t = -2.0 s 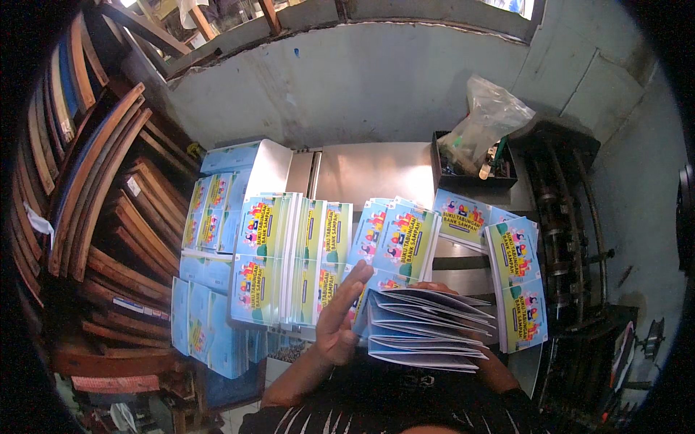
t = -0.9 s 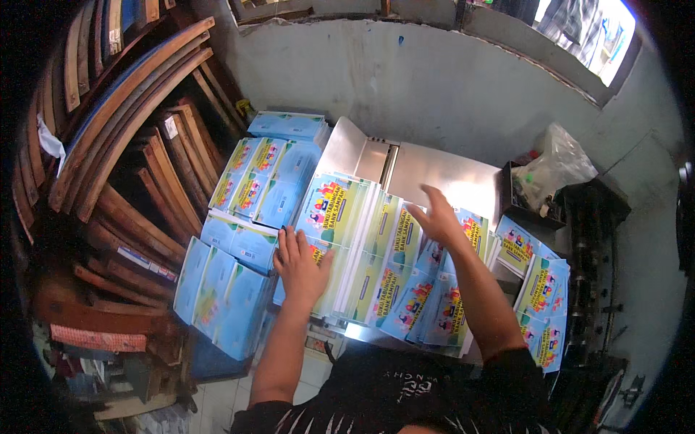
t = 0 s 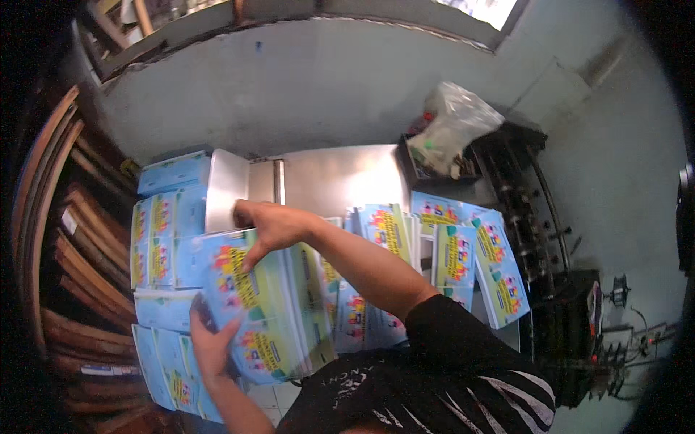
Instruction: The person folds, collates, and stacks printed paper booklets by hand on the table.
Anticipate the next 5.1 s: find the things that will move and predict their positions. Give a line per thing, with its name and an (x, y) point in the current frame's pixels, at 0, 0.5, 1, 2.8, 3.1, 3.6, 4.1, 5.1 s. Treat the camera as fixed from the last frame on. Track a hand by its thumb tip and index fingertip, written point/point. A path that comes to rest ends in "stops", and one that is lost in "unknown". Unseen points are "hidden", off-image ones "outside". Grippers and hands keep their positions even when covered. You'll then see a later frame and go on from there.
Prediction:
thick stack of folded blue booklets: (266, 304) (263, 344) (277, 344) (290, 342) (337, 322) (331, 327) (340, 349) (331, 352)
folded blue and green booklet: hidden hidden hidden hidden hidden hidden (266, 273) (295, 273)
left hand: (243, 324)/(215, 301) (264, 377)/(226, 347) (280, 396)/(251, 370) (308, 361)/(270, 311) (286, 352)/(267, 320) (264, 356)/(255, 338) (241, 298)/(233, 278) (243, 382)/(242, 366)
right hand: (249, 268)/(242, 223) (256, 351)/(221, 300) (341, 256)/(318, 270) outside/(233, 360) (379, 230)/(328, 206) (324, 249)/(303, 261) (292, 295)/(259, 265) (298, 286)/(292, 284)

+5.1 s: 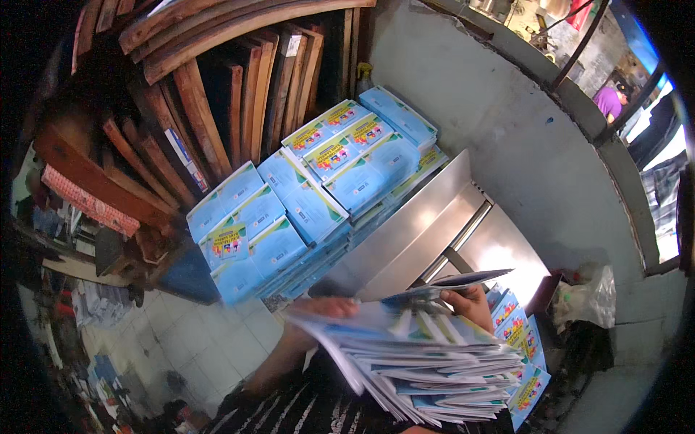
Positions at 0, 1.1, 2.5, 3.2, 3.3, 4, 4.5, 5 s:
folded blue and green booklet: hidden hidden hidden (283, 199) (400, 236) hidden hidden hidden
folded blue and green booklet: hidden hidden hidden hidden hidden hidden (268, 224) (358, 140)
left hand: (328, 311)/(340, 300) (299, 320)/(316, 304) (413, 257)/(422, 234) (278, 219)/(279, 205) (380, 247)/(383, 235) (336, 344)/(359, 317) (244, 237)/(247, 225) (339, 187)/(343, 175)
right hand: (443, 295)/(438, 289) (452, 286)/(455, 263) (450, 275)/(449, 259) (464, 290)/(464, 270) (459, 290)/(459, 269) (452, 306)/(450, 282) (469, 300)/(465, 292) (469, 310)/(462, 302)

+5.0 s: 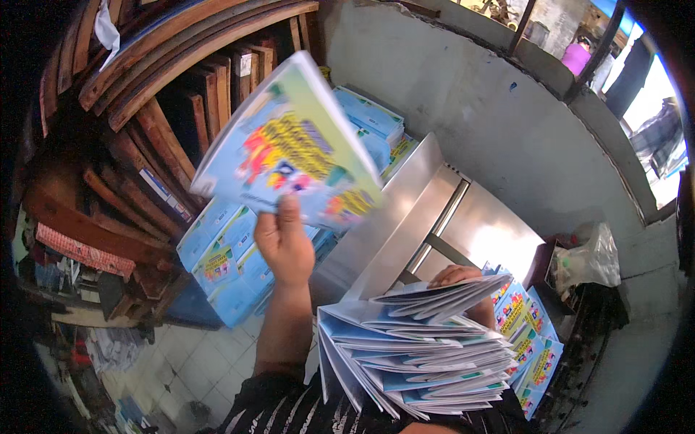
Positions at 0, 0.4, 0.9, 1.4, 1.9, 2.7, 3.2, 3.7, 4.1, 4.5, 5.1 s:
folded blue and green booklet: hidden hidden (245, 241) (391, 225) hidden hidden hidden hidden hidden hidden hidden
folded blue and green booklet: hidden hidden hidden hidden hidden hidden (226, 224) (444, 246) (451, 251) (438, 237) hidden
left hand: (285, 201)/(290, 188) (359, 248)/(375, 229) (199, 238)/(204, 220) (355, 236)/(360, 217) (234, 219)/(243, 193) (342, 295)/(360, 281) (182, 251)/(178, 232) (338, 266)/(360, 245) (304, 347)/(316, 336) (176, 236)/(173, 223) (369, 251)/(374, 237)
right hand: (453, 294)/(445, 288) (432, 286)/(429, 268) (437, 289)/(432, 268) (435, 293)/(441, 243) (430, 287)/(428, 276) (444, 307)/(435, 282) (443, 296)/(433, 278) (436, 302)/(436, 284) (444, 284)/(449, 260) (439, 283)/(446, 253) (432, 284)/(432, 260)

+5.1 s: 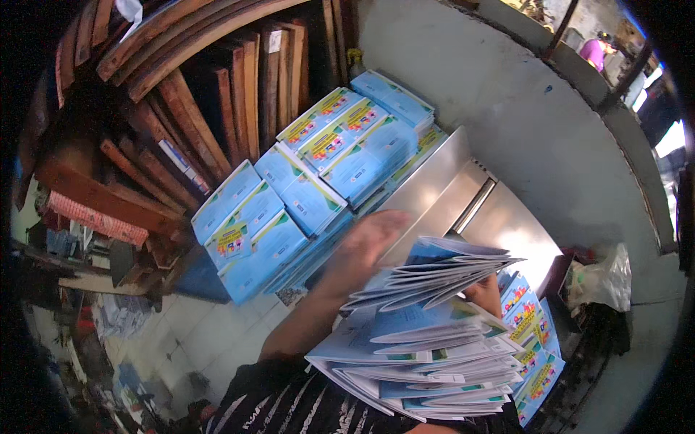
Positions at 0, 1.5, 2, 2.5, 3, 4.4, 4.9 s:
thick stack of folded blue booklets: (424, 342) (419, 347) (422, 349) (420, 351) (410, 335) (414, 352) (435, 314)
left hand: (393, 241)/(400, 227) (419, 241)/(425, 243) (377, 291)/(416, 270) (392, 253)/(410, 262) (318, 335)/(330, 315) (394, 278)/(406, 280) (403, 333)/(395, 255)
right hand: (452, 284)/(455, 259) (454, 288)/(455, 263) (475, 283)/(490, 254) (439, 298)/(433, 279) (444, 286)/(440, 280) (441, 335)/(439, 303) (455, 304)/(462, 283)

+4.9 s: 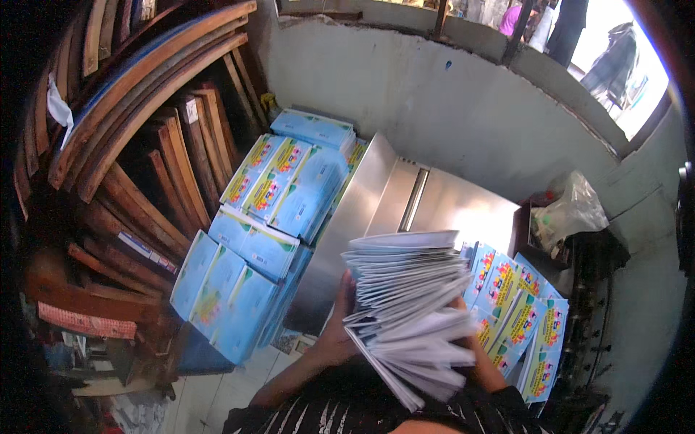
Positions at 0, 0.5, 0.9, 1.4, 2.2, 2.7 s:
small stack of folded blue booklets: (492, 299) (492, 299) (492, 299) (492, 299) (481, 311) (483, 320)
thick stack of folded blue booklets: (407, 309) (395, 348) (378, 354) (355, 345) (396, 291) (440, 294)
left hand: (380, 337)/(345, 272) (327, 332)/(321, 319) (356, 284)/(363, 263) (358, 317)/(357, 293) (375, 277)/(381, 266) (433, 290)/(427, 271)
right hand: (425, 293)/(424, 272) (454, 272)/(398, 283) (439, 305)/(392, 294) (394, 351)/(404, 297) (457, 316)/(491, 297) (467, 328)/(474, 289)

